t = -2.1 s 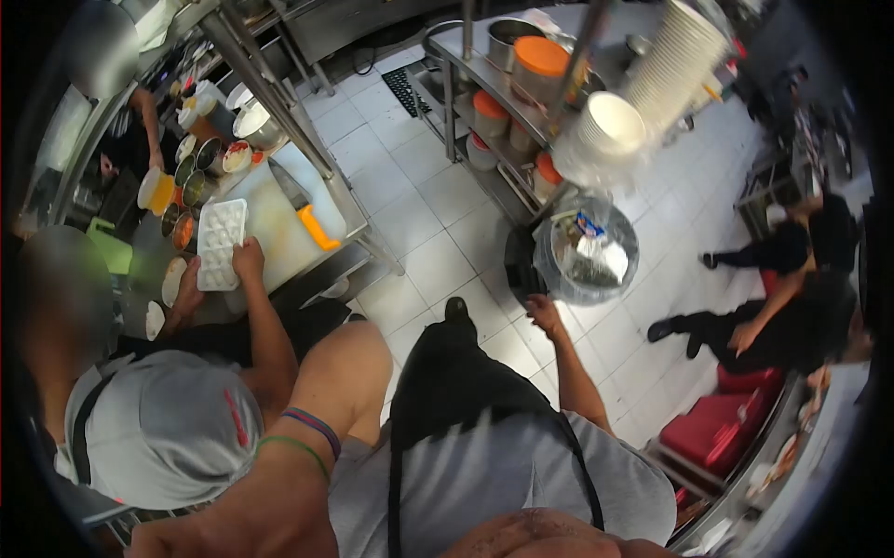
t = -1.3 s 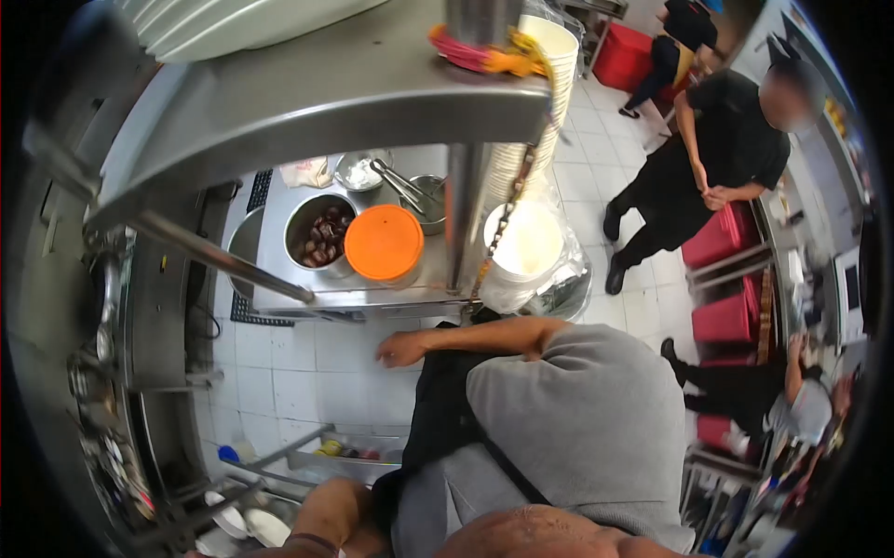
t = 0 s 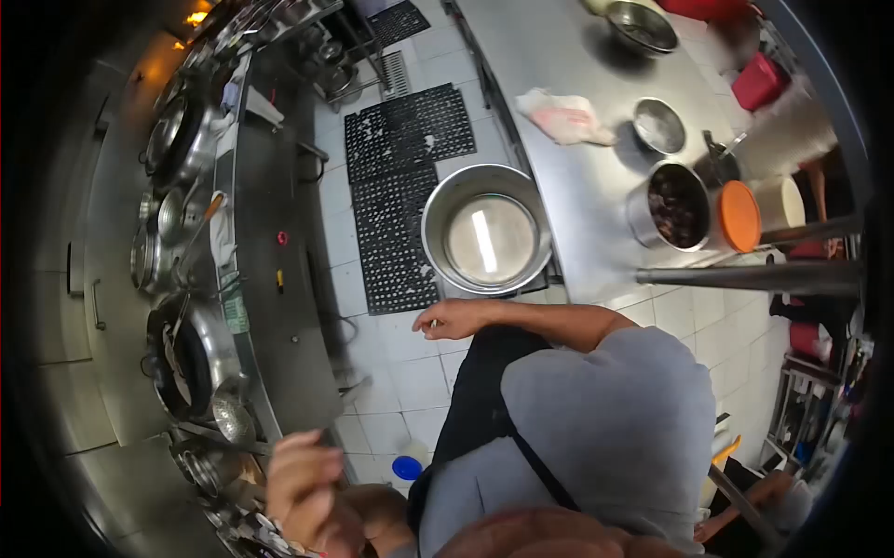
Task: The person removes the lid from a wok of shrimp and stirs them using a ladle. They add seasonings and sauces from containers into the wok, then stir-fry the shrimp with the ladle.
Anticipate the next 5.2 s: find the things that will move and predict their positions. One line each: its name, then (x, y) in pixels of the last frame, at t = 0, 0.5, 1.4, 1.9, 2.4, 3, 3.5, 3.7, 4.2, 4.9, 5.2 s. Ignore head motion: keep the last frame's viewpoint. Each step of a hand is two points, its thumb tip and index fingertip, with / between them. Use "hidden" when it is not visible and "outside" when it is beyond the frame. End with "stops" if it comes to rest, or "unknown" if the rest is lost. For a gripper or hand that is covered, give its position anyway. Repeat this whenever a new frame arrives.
large domed steel wok lid: (165, 133) (165, 133) (165, 133) (165, 133) (165, 133) (165, 130) (172, 147) (159, 145) (166, 213) (220, 277) (223, 276)
left hand: (356, 534)/(328, 479) (326, 352)/(323, 339) (282, 230)/(288, 211) (291, 166)/(298, 155) (254, 93)/(257, 91) (158, 110)/(160, 112) (156, 132)/(155, 134) (144, 134)/(144, 134) (145, 208)/(143, 215) (201, 286)/(207, 297) (202, 287)/(207, 301)
right hand: (430, 339)/(418, 331) (402, 282)/(402, 273) (374, 239)/(382, 237) (348, 168)/(355, 165) (314, 105)/(318, 102) (244, 58)/(241, 60) (241, 46)/(238, 50) (229, 47)/(227, 52) (231, 57)/(228, 62) (252, 51)/(248, 48) (246, 52)/(247, 51)

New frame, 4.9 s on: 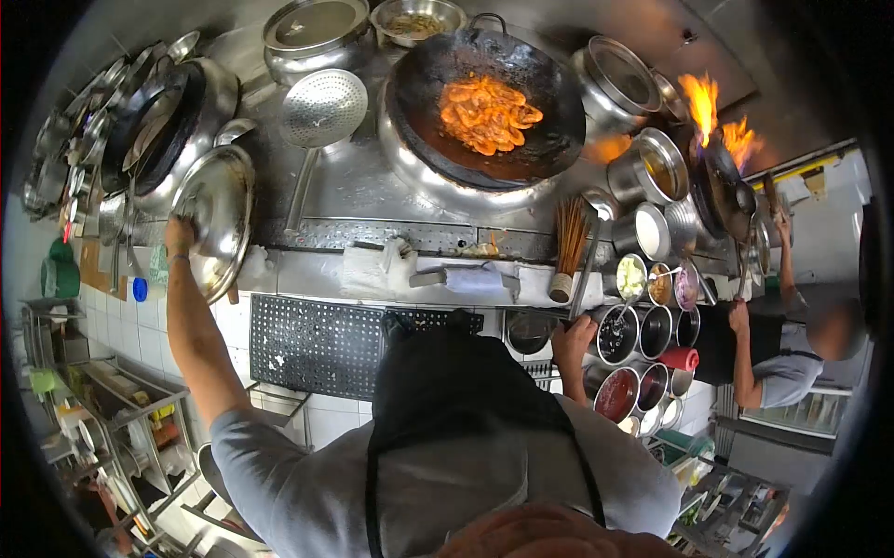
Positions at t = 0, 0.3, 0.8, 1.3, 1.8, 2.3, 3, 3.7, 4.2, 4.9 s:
long steel ladle with wooden grip: (590, 262) (599, 262) (556, 137) (573, 170) (589, 185) (588, 205) (560, 144) (583, 167) (578, 215) (567, 170)
black wok with loop handles: (486, 107) (486, 107) (486, 107) (491, 119) (490, 137) (485, 133) (486, 114) (488, 109) (491, 128) (486, 110)
batch of orange shrimp: (487, 114) (487, 114) (487, 114) (501, 139) (487, 140) (480, 130) (477, 118) (488, 131) (488, 125) (483, 125)
left hand: (187, 211)/(179, 218) (187, 211)/(177, 216) (413, 195)/(412, 178) (543, 199)/(520, 200) (554, 196)/(534, 201) (529, 195)/(508, 197) (524, 184)/(505, 184) (523, 186)/(507, 182) (531, 215)/(506, 218) (521, 185)/(500, 189)
right hand: (564, 325)/(576, 318) (574, 310)/(577, 308) (560, 174)/(561, 167) (614, 236)/(613, 207) (630, 245)/(624, 217) (625, 274)/(625, 248) (558, 177)/(554, 179) (628, 248)/(626, 214) (616, 277)/(614, 243) (572, 247)/(586, 220)

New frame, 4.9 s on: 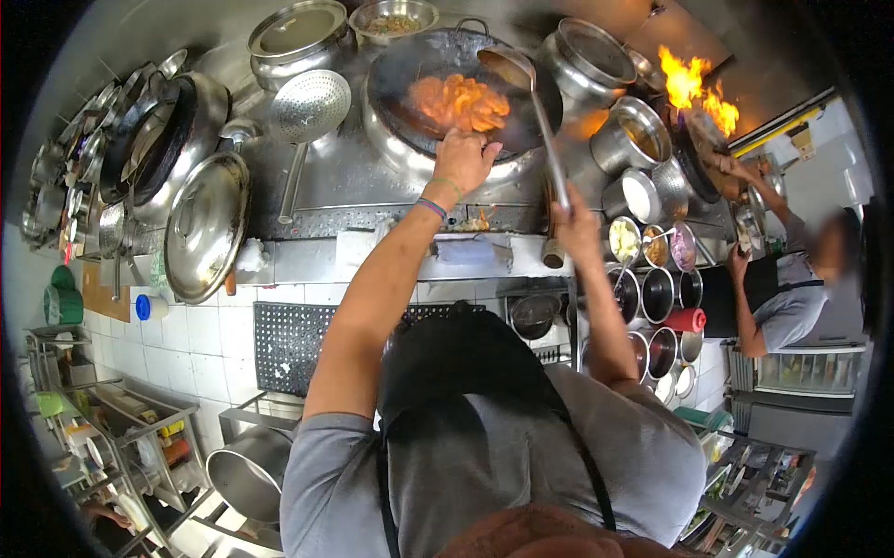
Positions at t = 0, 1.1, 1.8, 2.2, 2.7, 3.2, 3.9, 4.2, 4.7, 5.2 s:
long steel ladle with wooden grip: (548, 142) (501, 118) (549, 172) (522, 130) (570, 158) (550, 139) (516, 94) (519, 109) (553, 171) (535, 129)
batch of orange shrimp: (460, 103) (455, 103) (461, 98) (464, 82) (462, 100) (457, 92) (457, 94) (457, 104) (455, 98) (461, 84)
left hand: (498, 148)/(480, 155) (486, 158)/(484, 147) (507, 165)/(485, 169) (497, 170)/(476, 176) (495, 146)/(473, 152) (492, 151)/(470, 158) (494, 148)/(474, 154) (494, 147)/(474, 154) (498, 149)/(479, 156) (502, 170)/(479, 178)
right hand: (557, 205)/(568, 178) (537, 154)/(522, 126) (587, 223)/(580, 190) (556, 177)/(551, 147) (606, 223)/(606, 188) (570, 189)/(573, 163) (516, 122)/(518, 106) (555, 150)/(546, 119) (594, 227)/(587, 193) (573, 182)/(566, 151)

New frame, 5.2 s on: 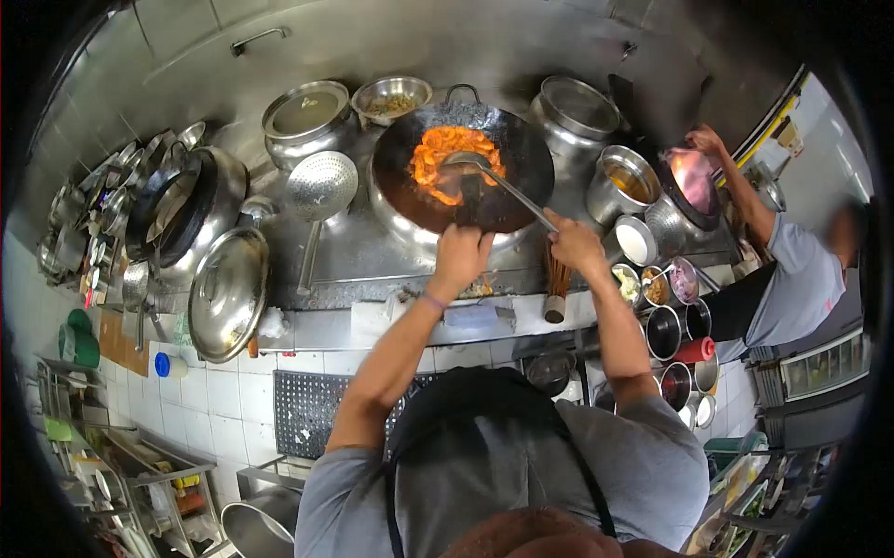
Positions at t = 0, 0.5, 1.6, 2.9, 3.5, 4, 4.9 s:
large domed steel wok lid: (229, 293) (229, 293) (229, 293) (231, 286) (221, 288) (239, 263) (319, 250)
long steel ladle with wooden grip: (520, 195) (533, 198) (525, 200) (528, 151) (518, 175) (540, 224) (586, 283)
left hand: (493, 237)/(474, 247) (489, 217)/(472, 228) (443, 164)/(449, 140) (222, 262)/(211, 264) (202, 272)/(195, 273) (210, 237)/(199, 238) (292, 214)/(281, 213)
right hand: (559, 239)/(550, 211) (550, 251)/(555, 225) (544, 246)/(540, 227) (542, 196)/(545, 178) (562, 205)/(548, 179) (570, 269)/(567, 243) (578, 323)/(593, 301)

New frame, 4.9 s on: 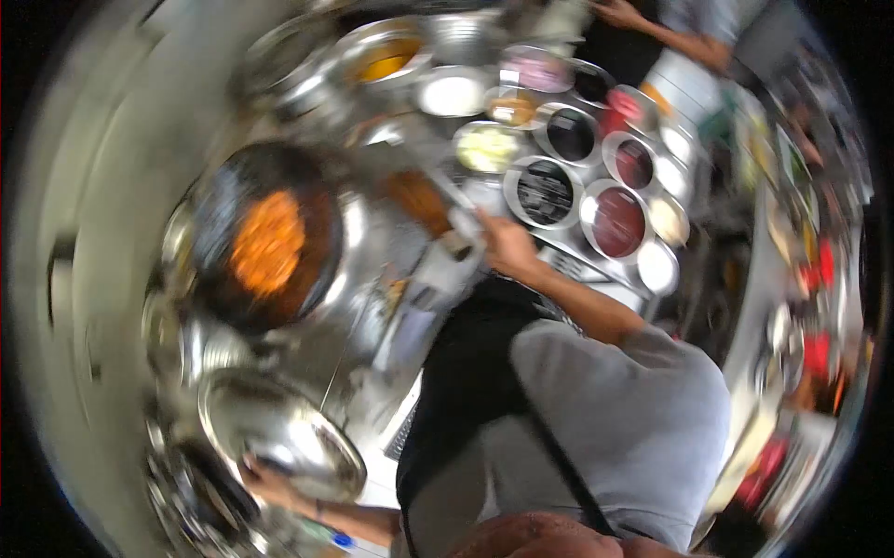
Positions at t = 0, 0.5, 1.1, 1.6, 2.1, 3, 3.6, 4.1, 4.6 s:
large domed steel wok lid: (282, 438) (264, 407) (259, 380) (268, 377) (280, 389) (298, 434) (325, 469) (263, 406) (252, 231)
long steel ladle with wooden grip: (454, 193) (466, 213) stops
small metal spoon: hidden (693, 187) (684, 184) (696, 153) (691, 157) (554, 109) (219, 211) (296, 206) (671, 195)
left hand: (244, 454)/(241, 454) (230, 413)/(226, 417) (223, 399)/(220, 407) (233, 390)/(223, 390) (248, 406)/(237, 399) (267, 456)/(257, 455) (297, 498)/(288, 496) (223, 415)/(212, 413) (228, 200)/(221, 211)
right hand: (487, 237)/(477, 205) (598, 229)/(593, 226) (672, 193)/(672, 186) (699, 158)/(697, 155) (700, 164)/(696, 165) (614, 110)/(602, 107) (230, 182)/(220, 179) (334, 199)/(326, 195) (709, 229)/(698, 216)

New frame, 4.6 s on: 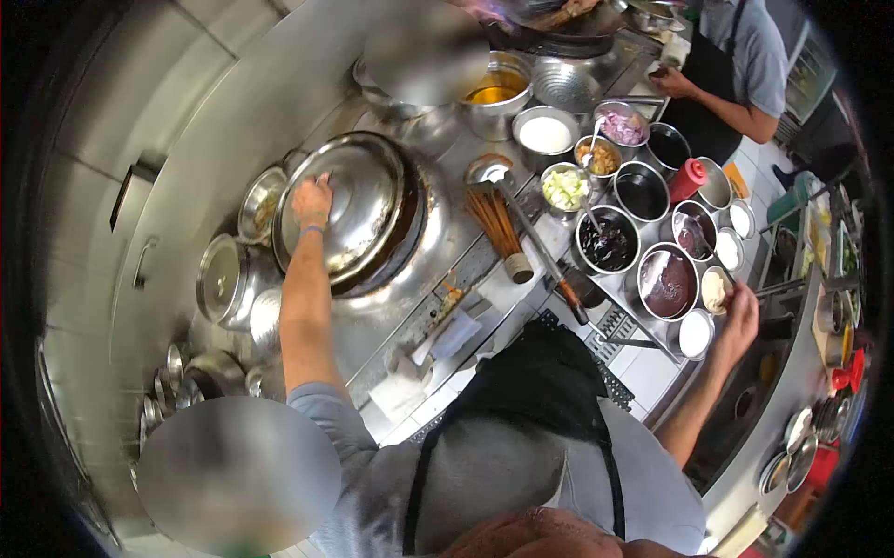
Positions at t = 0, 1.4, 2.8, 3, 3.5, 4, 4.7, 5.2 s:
small metal spoon: (714, 255) (735, 323) hidden hidden hidden hidden hidden hidden
left hand: (325, 174)/(315, 181) (385, 251)/(378, 246) (499, 512)/(499, 505) (508, 514)/(518, 501) (500, 522)/(504, 520) outside outside outside
right hand: (743, 293)/(737, 281) (745, 286)/(753, 276) (428, 469)/(418, 469) (448, 441)/(440, 429) (440, 460)/(440, 463) (410, 510)/(407, 514) (424, 506)/(421, 504) (412, 508)/(409, 507)

